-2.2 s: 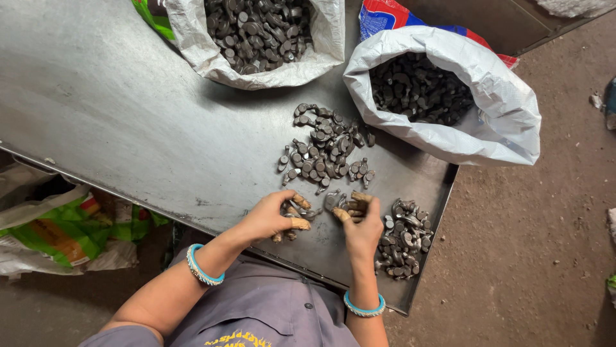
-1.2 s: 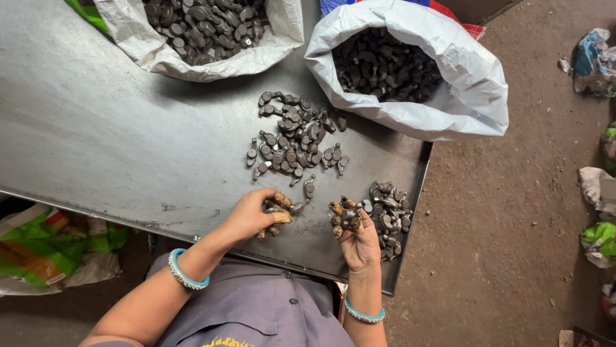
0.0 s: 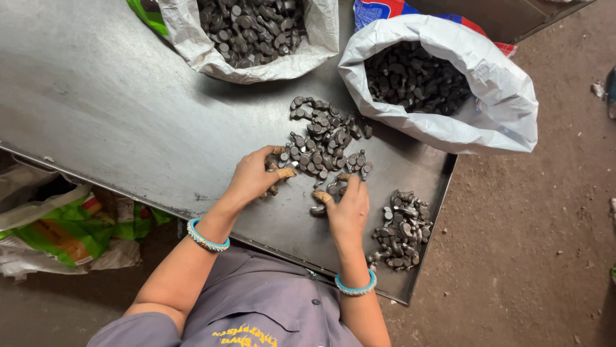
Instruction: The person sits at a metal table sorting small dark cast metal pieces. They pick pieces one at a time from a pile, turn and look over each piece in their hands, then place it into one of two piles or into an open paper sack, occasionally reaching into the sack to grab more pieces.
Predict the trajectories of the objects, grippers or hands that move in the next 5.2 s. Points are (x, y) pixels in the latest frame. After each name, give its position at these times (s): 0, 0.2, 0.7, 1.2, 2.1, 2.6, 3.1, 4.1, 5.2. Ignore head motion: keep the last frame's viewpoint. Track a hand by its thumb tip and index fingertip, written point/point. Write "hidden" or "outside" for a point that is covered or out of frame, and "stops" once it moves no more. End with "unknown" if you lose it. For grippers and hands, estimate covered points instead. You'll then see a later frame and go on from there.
handful of dark metal pieces: (272, 171) (276, 181) (300, 207) (309, 223) (296, 206) (295, 209) (294, 209) (308, 234) (318, 196)
small cast metal piece: (335, 189) (341, 188) (369, 224) (354, 221) hidden hidden hidden hidden hidden
small cast metal piece: hidden hidden hidden hidden (353, 223) (352, 225) (352, 233) (334, 229) hidden
left hand: (291, 173)/(281, 152) (294, 184)/(287, 169) (318, 211)/(314, 205) (324, 205)/(327, 215) (297, 181)/(306, 187) (297, 188)/(306, 193) (297, 187)/(307, 193) (315, 209)/(324, 222) (326, 204)/(324, 188)
right hand: (321, 195)/(343, 181) (331, 192)/(348, 184) (373, 229)/(368, 212) (362, 233)/(366, 215) (353, 233)/(369, 212) (352, 233)/(367, 218) (364, 235)/(364, 231) (344, 217)/(339, 223) (326, 205)/(333, 193)

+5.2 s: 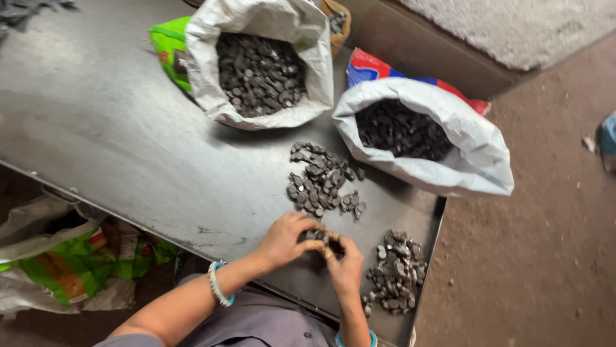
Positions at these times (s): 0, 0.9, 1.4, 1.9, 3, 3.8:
small cast metal piece: hidden hidden hidden (320, 239) (351, 271) hidden
left hand: (323, 244)/(321, 228) outside (289, 205)/(301, 151) (294, 216)/(302, 184) (301, 236)/(295, 200) (297, 213)/(304, 225)
right hand: (324, 246)/(330, 234) (339, 213)/(349, 183) (336, 244)/(338, 223) (311, 252)/(324, 233) (356, 275)/(350, 261) (329, 267)/(340, 250)

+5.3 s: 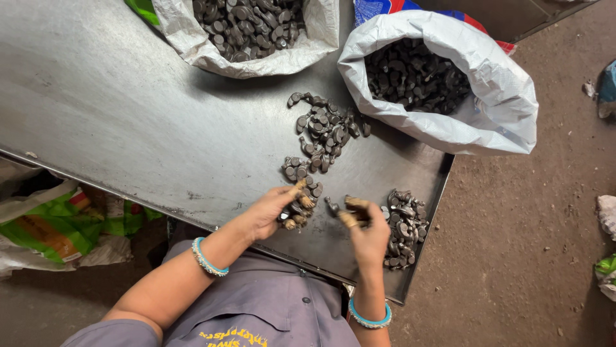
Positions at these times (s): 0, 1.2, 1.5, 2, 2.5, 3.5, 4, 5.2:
pile of dark metal pieces: (324, 131) (324, 131) (324, 131) (324, 131) (324, 131) (328, 139) (322, 157) (310, 159)
handful of dark metal pieces: (294, 212) (303, 218) (300, 214) (308, 217) (307, 221) hidden hidden hidden
small cast metal piece: hidden (355, 204) (363, 204) (339, 211) (337, 207) hidden hidden hidden
left hand: (302, 182)/(310, 197) (310, 189)/(322, 202) (315, 196)/(318, 199) (325, 210)/(322, 210) (323, 199)/(327, 206) (353, 112)/(342, 93) (328, 162)/(338, 127) (315, 216)/(320, 178)
right hand: (341, 212)/(350, 201) (342, 208)/(350, 195) (348, 203)/(357, 194) (348, 216)/(356, 200) (348, 213)/(349, 202) (358, 138)/(367, 111) (349, 156)/(350, 133) (359, 216)/(367, 199)

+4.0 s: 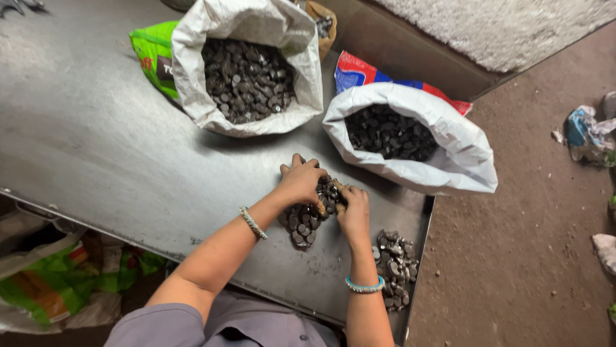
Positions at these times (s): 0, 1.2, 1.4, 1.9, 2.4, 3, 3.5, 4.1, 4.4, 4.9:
pile of dark metal pieces: (314, 202) (300, 201) stops
small cast metal piece: hidden (346, 255) (333, 249) (346, 244) (345, 254) hidden hidden hidden hidden hidden
small cast metal piece: hidden hidden hidden hidden hidden hidden hidden hidden (326, 235) (347, 240)
left hand: (320, 208)/(328, 176) (310, 261)/(314, 223) (322, 257)/(321, 231) (305, 229)/(311, 228) (300, 232)/(306, 230) (303, 227)/(312, 227) (299, 229)/(307, 233) (299, 228)/(311, 233) (292, 228)/(301, 228) (296, 228)/(304, 229)
right hand: (340, 202)/(339, 181) (353, 260)/(360, 242) (346, 252)/(349, 239) (340, 252)/(350, 242) (339, 258)/(355, 240) (336, 234)/(335, 221) (336, 254)/(349, 239) (329, 242)/(331, 230) (332, 241)/(335, 228) (344, 247)/(359, 229)

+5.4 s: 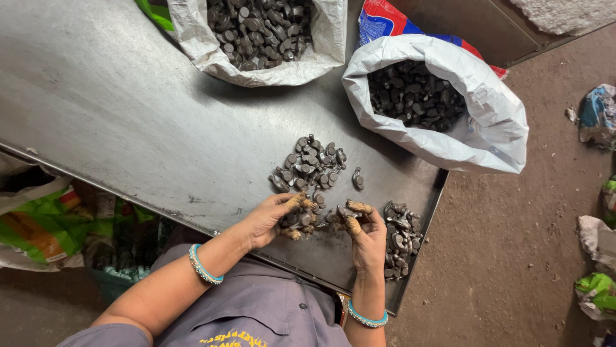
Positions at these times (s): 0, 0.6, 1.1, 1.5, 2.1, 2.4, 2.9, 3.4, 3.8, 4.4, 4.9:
handful of dark metal pieces: (297, 221) (293, 220) (296, 221) (295, 220) (293, 225) (290, 220) (295, 224) (329, 191) (373, 113) hidden hidden
small cast metal piece: hidden (336, 200) (353, 201) (360, 212) (321, 214) hidden hidden hidden hidden hidden hidden
small cast metal piece: hidden hidden hidden hidden hidden (346, 213) (351, 214) (354, 178) (352, 179) (339, 211) (409, 219)
left hand: (303, 194)/(313, 197) (297, 195)/(307, 199) (301, 195)/(309, 200) (301, 195)/(307, 199) (305, 196)/(316, 201) (303, 196)/(313, 198) (304, 201)/(315, 203) (340, 154)/(353, 172) (394, 109)/(390, 90) (292, 205)/(290, 183) (286, 210)/(280, 166)
right hand: (349, 219)/(354, 206) (339, 203)/(338, 192) (346, 204)/(358, 190) (363, 211)/(358, 197) (334, 229)/(334, 210) (346, 218)/(356, 205) (356, 218)/(352, 208) (344, 191)/(358, 169) (346, 185)/(356, 175) (344, 214)/(337, 209) (410, 222)/(414, 211)

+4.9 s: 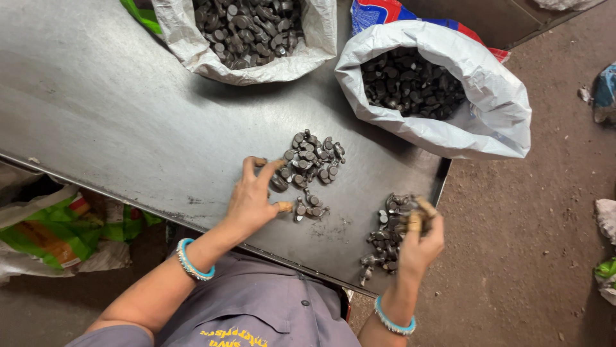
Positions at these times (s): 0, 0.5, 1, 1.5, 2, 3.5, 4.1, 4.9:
small cast metal piece: hidden (318, 210) (333, 216) (325, 215) hidden hidden hidden hidden
handful of dark metal pieces: hidden hidden hidden hidden (285, 196) (281, 192) (302, 214) (293, 200)
left hand: (288, 207)/(280, 163) (292, 211)/(284, 163) (309, 211)/(304, 173) (315, 216)/(317, 204) (294, 188)/(299, 187) (287, 168)/(295, 176) (301, 190)/(312, 200) (310, 206)/(304, 180)
right hand: (414, 213)/(418, 202) (327, 220)/(334, 199) (344, 219)/(348, 209) (344, 211)/(339, 212) (326, 211)/(324, 190) (308, 217)/(323, 202) (328, 217)/(324, 208) (343, 214)/(345, 201)

